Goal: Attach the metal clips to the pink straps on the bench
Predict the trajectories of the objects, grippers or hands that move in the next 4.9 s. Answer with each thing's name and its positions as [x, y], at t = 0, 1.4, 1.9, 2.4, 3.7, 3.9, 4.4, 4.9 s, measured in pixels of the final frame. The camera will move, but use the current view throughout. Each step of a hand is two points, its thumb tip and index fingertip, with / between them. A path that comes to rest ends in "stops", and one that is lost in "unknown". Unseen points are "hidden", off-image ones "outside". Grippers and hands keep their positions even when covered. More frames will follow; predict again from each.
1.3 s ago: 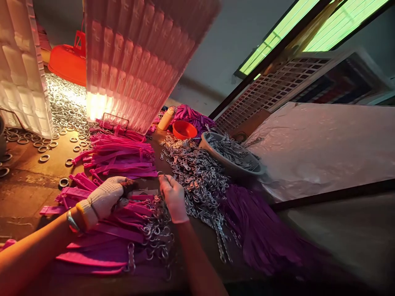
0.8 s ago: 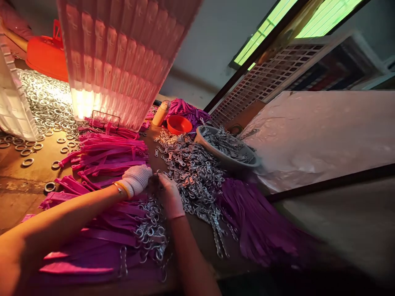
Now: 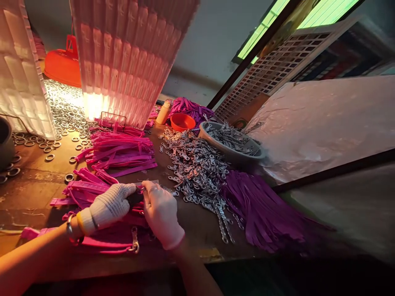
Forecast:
metal snap clip: [140, 189] [150, 189] [149, 198] [152, 203] hidden hidden hidden hidden
pink strap: [108, 178] [118, 176] [118, 179] [116, 188] hidden hidden hidden hidden
metal snap clip: hidden hidden hidden hidden [144, 196] [143, 197] [143, 197] [130, 199]
left hand: [137, 200]/[138, 203] [135, 195]/[142, 186] [141, 202]/[148, 205] [132, 188]/[130, 190] [139, 198]/[144, 194] [136, 198]/[141, 196] [140, 196]/[144, 197] [135, 187]/[131, 193]
right hand: [147, 192]/[142, 185] [148, 200]/[151, 190] [152, 202]/[149, 197] [144, 203]/[154, 200] [147, 199]/[144, 184] [146, 202]/[140, 187] [147, 199]/[145, 185] [135, 218]/[124, 207]

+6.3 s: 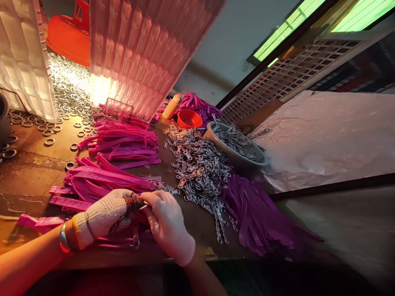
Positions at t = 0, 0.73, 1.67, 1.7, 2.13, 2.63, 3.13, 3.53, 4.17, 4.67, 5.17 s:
handful of metal rings: hidden [133, 195] hidden hidden hidden hidden [85, 183] [123, 196] hidden hidden hidden
metal snap clip: [143, 206] [158, 192] [153, 182] [151, 184] [146, 193] [146, 202] hidden hidden hidden hidden hidden
pink strap: hidden hidden [116, 164] [114, 165] [120, 169] [121, 173] [125, 184] hidden hidden hidden hidden
metal snap clip: hidden hidden hidden hidden hidden hidden hidden [187, 171] [154, 188] [150, 196] [166, 181]
left hand: [144, 203]/[141, 213] [160, 173]/[154, 181] [150, 180]/[141, 191] [149, 183]/[140, 193] [139, 201]/[136, 207] [140, 204]/[141, 211] [109, 163]/[113, 163] [138, 182]/[145, 179] [149, 189]/[148, 196] [150, 193]/[142, 206] [158, 171]/[159, 176]
right hand: [146, 206]/[140, 198] [154, 193]/[153, 199] [157, 188]/[151, 178] [156, 190]/[149, 181] [150, 197]/[147, 184] [146, 205]/[146, 204] [177, 182]/[181, 178] [186, 174]/[182, 171] [151, 192]/[148, 184] [154, 197]/[149, 193] [164, 185]/[159, 183]

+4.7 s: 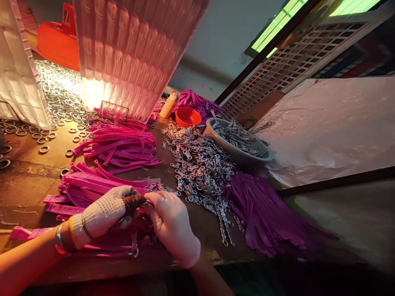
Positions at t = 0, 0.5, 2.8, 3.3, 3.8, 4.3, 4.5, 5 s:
handful of metal rings: hidden hidden hidden hidden [109, 187] [121, 205] [125, 211] [120, 216]
metal snap clip: [146, 202] [162, 184] [138, 191] [146, 195] hidden hidden hidden hidden
pink strap: hidden hidden [119, 174] [126, 191] [130, 192] hidden hidden hidden
metal snap clip: hidden hidden hidden hidden [173, 189] [175, 192] [151, 197] [142, 196]
left hand: [145, 199]/[137, 213] [154, 174]/[155, 180] unknown
right hand: [149, 202]/[144, 199] [160, 189]/[156, 187] [136, 200]/[142, 195] [137, 203]/[147, 200] [178, 194]/[173, 187] [175, 192]/[171, 187] [153, 200]/[153, 182] [151, 200]/[147, 185]

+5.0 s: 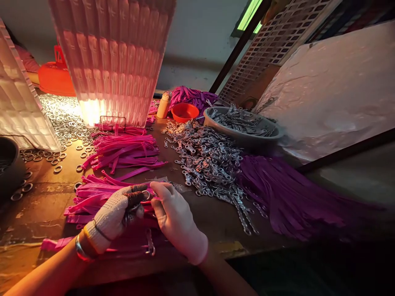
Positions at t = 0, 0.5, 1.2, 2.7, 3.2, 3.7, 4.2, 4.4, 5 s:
metal snap clip: [147, 197] [149, 190] [174, 181] [153, 194] [143, 207] [144, 210] [147, 205] [145, 203] [159, 207]
pink strap: hidden hidden hidden [120, 176] [133, 187] [140, 191] [142, 187] [144, 186] [139, 201]
left hand: [144, 195]/[148, 188] [152, 196]/[154, 198] [168, 179]/[169, 180] [149, 194]/[157, 181] [141, 205]/[136, 218] [143, 211]/[135, 223] [145, 217]/[147, 217] [148, 210]/[144, 220] [132, 207]/[136, 206]
right hand: [156, 199]/[149, 186] [153, 189]/[147, 185] [171, 180]/[167, 184] [159, 193]/[155, 200] [153, 211]/[139, 205] [152, 214]/[141, 207] [156, 207]/[147, 204] [151, 210]/[146, 195] [152, 214]/[162, 212]

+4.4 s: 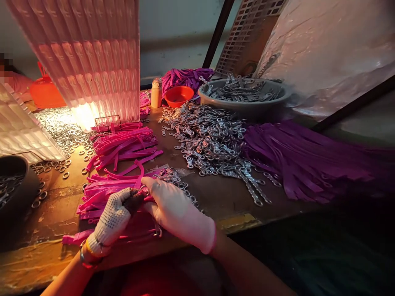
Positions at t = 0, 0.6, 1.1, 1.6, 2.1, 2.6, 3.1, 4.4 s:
handful of metal rings: hidden hidden [117, 202] [126, 213] [140, 212] [135, 217] [131, 223] hidden
metal snap clip: [143, 192] [159, 194] hidden hidden hidden hidden hidden hidden
pink strap: [139, 176] [137, 191] [140, 189] hidden hidden hidden hidden hidden
metal snap clip: hidden hidden hidden [184, 162] [145, 188] [140, 195] [142, 195] [174, 189]
left hand: [145, 197]/[144, 207] [131, 197]/[135, 196] [119, 180]/[129, 177] [138, 192]/[142, 183] [140, 191]/[147, 189] [136, 193]/[141, 183] [141, 198]/[141, 201] [164, 157]/[166, 155]
right hand: [149, 197]/[143, 184] [152, 201]/[162, 198] [186, 162]/[188, 160] [188, 163]/[186, 163] [145, 193]/[140, 180] [146, 206]/[134, 199] [145, 195]/[142, 186] [176, 191]/[170, 184]

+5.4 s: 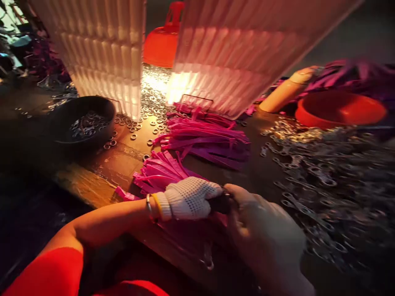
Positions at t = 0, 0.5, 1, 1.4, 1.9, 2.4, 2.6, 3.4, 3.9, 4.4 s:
handful of metal rings: hidden hidden hidden hidden hidden hidden [208, 201] [204, 218] [219, 212] [234, 205]
metal snap clip: [227, 197] [232, 206] [237, 216] [219, 204] [251, 222] hidden hidden hidden hidden hidden
pink strap: [182, 167] [178, 165] [175, 163] [177, 165] [201, 200] [159, 198] [159, 198] hidden hidden hidden
metal snap clip: hidden hidden hidden hidden hidden [292, 207] [272, 201] [240, 202] [236, 201] [277, 199]

